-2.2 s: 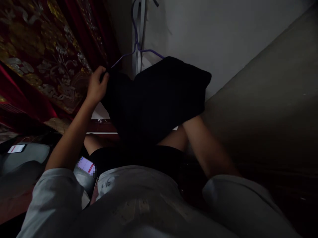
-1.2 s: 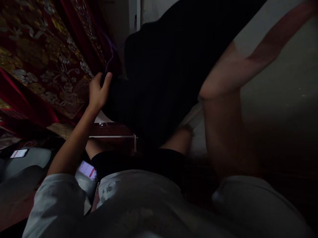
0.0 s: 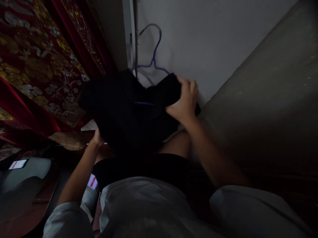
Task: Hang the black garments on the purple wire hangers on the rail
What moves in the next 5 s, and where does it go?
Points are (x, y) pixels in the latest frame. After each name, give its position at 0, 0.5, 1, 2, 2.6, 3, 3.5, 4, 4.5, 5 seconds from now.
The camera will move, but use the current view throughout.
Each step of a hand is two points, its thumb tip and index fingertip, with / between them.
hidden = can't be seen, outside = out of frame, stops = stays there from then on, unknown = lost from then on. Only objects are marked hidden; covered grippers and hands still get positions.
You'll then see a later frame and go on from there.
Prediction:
black garment: (134, 114) (142, 112) (128, 110) (135, 109) (136, 109) (138, 112) (142, 111) (150, 109) (139, 140) (146, 132)
purple wire hanger: (153, 65) (140, 69) stops
left hand: (110, 114)/(115, 118) (129, 136)/(125, 134) (131, 143)/(127, 141) (137, 135)/(139, 133) (136, 136)/(137, 136) (136, 128)/(135, 124) (136, 76)/(132, 77) (115, 123)/(122, 127) (138, 122)/(138, 121) (136, 144)/(136, 140)
right hand: (161, 99)/(173, 77) (159, 106)/(171, 81) (140, 126)/(143, 133) (137, 134)/(139, 136) (138, 122)/(138, 127) (138, 80)/(137, 94) (140, 93)/(144, 103) (146, 127)/(150, 132) (137, 133)/(136, 129) (142, 108)/(140, 108)

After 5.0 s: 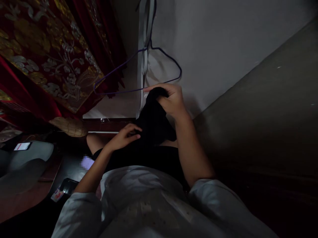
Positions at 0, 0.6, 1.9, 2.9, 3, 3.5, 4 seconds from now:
black garment: (152, 122) (159, 117) (163, 97) (150, 96) (151, 95) (186, 88) (125, 133)
purple wire hanger: (145, 58) (145, 58) (158, 40) (152, 44) (154, 42) (151, 17) (101, 117)
left hand: (139, 135)/(140, 131) (128, 128)/(128, 126) (121, 69)/(124, 72) (120, 60)/(119, 65) (125, 62)/(126, 59) (129, 36)/(156, 33) (113, 120)/(118, 122)
right hand: (151, 96)/(148, 95) (171, 78)/(174, 86) (230, 59)/(250, 31) (221, 54)/(194, 72) (219, 55)/(198, 70) (301, 78)/(232, 72) (158, 102)/(152, 91)

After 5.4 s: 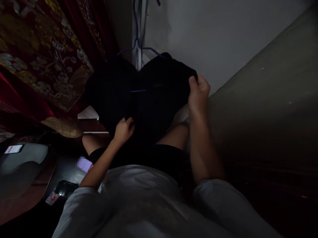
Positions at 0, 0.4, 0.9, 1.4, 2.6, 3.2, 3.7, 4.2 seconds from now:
black garment: (139, 102) (143, 98) (139, 96) (134, 104) (133, 99) (132, 137) (137, 130) (125, 128)
left hand: (132, 125)/(133, 122) (135, 135)/(124, 126) (137, 136)/(133, 131) (138, 130)/(135, 131) (90, 119)/(100, 124) (133, 118)/(132, 119) (119, 139)/(117, 144) (104, 135)/(101, 141)

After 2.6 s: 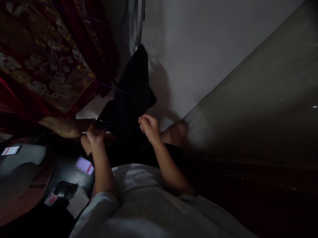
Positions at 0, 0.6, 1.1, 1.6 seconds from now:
black garment: (132, 99) (131, 137) (136, 130) (124, 128)
left hand: (88, 119)/(99, 125) (131, 118)/(131, 118) (118, 139)/(116, 144) (103, 135)/(100, 141)
right hand: (140, 118)/(141, 124) (133, 127)/(133, 130) (146, 103)/(138, 100) (134, 89)/(129, 99)

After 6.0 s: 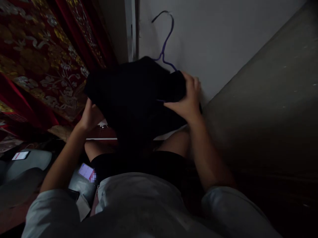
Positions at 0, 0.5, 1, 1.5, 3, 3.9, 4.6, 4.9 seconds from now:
black garment: (137, 102) (141, 106) (133, 101) (129, 109) (142, 106) (140, 104) (137, 105) (143, 99)
purple wire hanger: (162, 59) (149, 54) (137, 48) (141, 64) stops
left hand: (90, 92)/(105, 100) (121, 128)/(120, 125) (111, 129)/(111, 129) (116, 142)/(116, 143) (139, 142)/(138, 141) (142, 143)/(144, 144) unknown
right hand: (161, 100)/(179, 72) (164, 87)/(179, 59) (157, 89)/(168, 52) (139, 124)/(140, 126) (138, 138)/(141, 141) (141, 132)/(142, 138) (156, 64)/(151, 87) (154, 48)/(150, 73)

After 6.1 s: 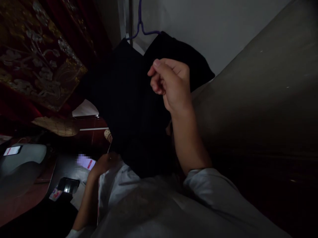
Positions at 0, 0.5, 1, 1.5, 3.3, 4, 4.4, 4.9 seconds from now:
black garment: (137, 102) (142, 103) (143, 99) (137, 99) (173, 129) (132, 116) (139, 114) (140, 112)
purple wire hanger: (141, 32) (141, 32) (141, 32) (141, 32) (141, 32) (141, 32) (157, 36) (162, 31)
left hand: (121, 157)/(120, 159) (140, 85)/(139, 65) (132, 42)/(131, 53) (94, 105)/(100, 105) (111, 140)/(116, 150) (106, 127)/(103, 126) (106, 89)/(98, 97) (102, 101)/(96, 104)
right hand: (158, 47)/(150, 77) (150, 62)/(146, 81) (139, 78)/(140, 89) (151, 118)/(150, 126) (255, 1)/(219, 9) (147, 75)/(156, 83) (164, 80)/(170, 88) (167, 78)/(173, 86)

